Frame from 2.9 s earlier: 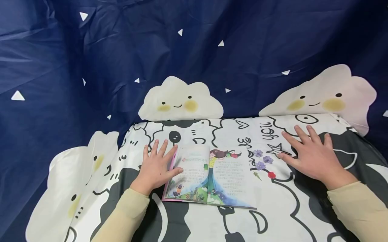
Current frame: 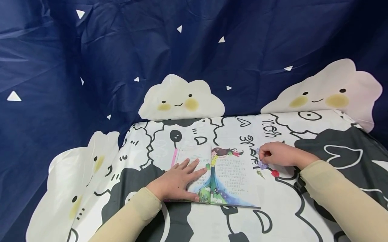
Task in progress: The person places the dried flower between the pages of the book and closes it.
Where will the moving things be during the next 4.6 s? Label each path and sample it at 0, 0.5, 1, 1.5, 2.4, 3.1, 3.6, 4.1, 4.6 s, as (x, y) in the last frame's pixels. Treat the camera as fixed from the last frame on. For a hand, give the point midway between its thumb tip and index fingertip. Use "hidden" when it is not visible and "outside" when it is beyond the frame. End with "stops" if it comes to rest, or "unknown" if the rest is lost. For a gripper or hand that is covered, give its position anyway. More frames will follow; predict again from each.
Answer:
purple dried flower: (263, 164) (257, 159) (243, 163) (228, 167) stops
right hand: (266, 160) (265, 154) (249, 157) (234, 162) (232, 164) (245, 153) (247, 153) (248, 151) (251, 149)

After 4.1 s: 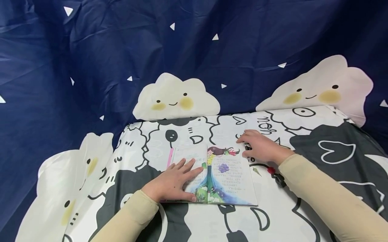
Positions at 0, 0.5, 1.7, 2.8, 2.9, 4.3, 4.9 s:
right hand: (244, 149) (247, 146) (230, 159) (244, 159) (245, 159) (251, 150) (265, 146)

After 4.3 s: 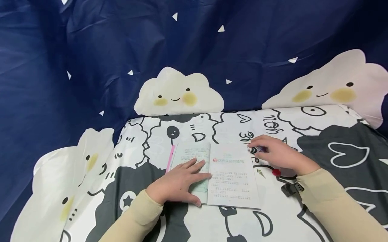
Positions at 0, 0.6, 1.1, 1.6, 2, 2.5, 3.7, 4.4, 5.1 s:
purple dried flower: (260, 149) (260, 149) (260, 149) (262, 150) (263, 150) (262, 150) (233, 171) stops
right hand: (256, 150) (270, 147) (269, 148) (272, 151) (273, 150) (273, 149) (242, 167) (250, 156) (254, 160)

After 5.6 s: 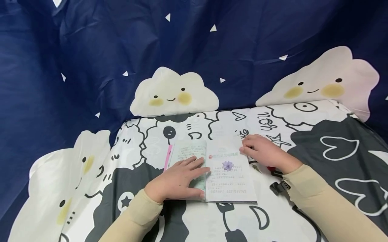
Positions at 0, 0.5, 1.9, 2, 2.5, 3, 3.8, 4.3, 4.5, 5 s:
left hand: (212, 182) (237, 182) (240, 190) (237, 190) (231, 187) (218, 182) (209, 181) stops
right hand: (247, 152) (242, 142) (233, 158) (233, 158) (239, 158) (244, 158) (244, 158) (251, 154) (259, 148) (271, 147)

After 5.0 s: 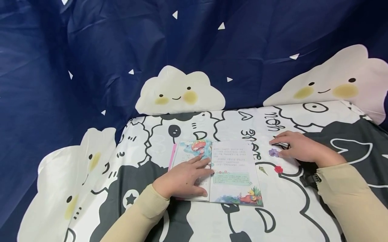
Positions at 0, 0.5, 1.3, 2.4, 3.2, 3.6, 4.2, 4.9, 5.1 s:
purple dried flower: (273, 153) (273, 153) (274, 153) (240, 166) (238, 167) (238, 167) (238, 167) (238, 167) (224, 160)
left hand: (215, 183) (215, 182) (214, 182) (215, 182) (215, 182) (214, 182) (214, 181) (225, 177) (232, 179)
right hand: (278, 149) (280, 150) (282, 151) (249, 165) (248, 158) (252, 155) (248, 156) (240, 152) (236, 156)

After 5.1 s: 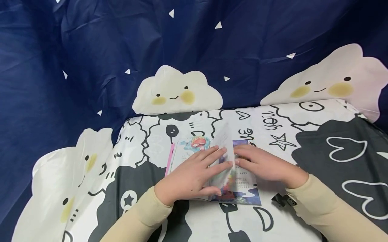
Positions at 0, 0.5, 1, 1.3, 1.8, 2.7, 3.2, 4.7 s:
red dried flower: (276, 168) (276, 168) (276, 168) (276, 168) (276, 168) (276, 168) (276, 168) (267, 163)
left hand: (231, 178) (232, 182) (221, 184) (219, 184) (215, 187) (212, 187) unknown
right hand: (234, 156) (229, 164) (227, 168) (228, 169) (245, 164) (280, 165) (283, 166) (273, 164)

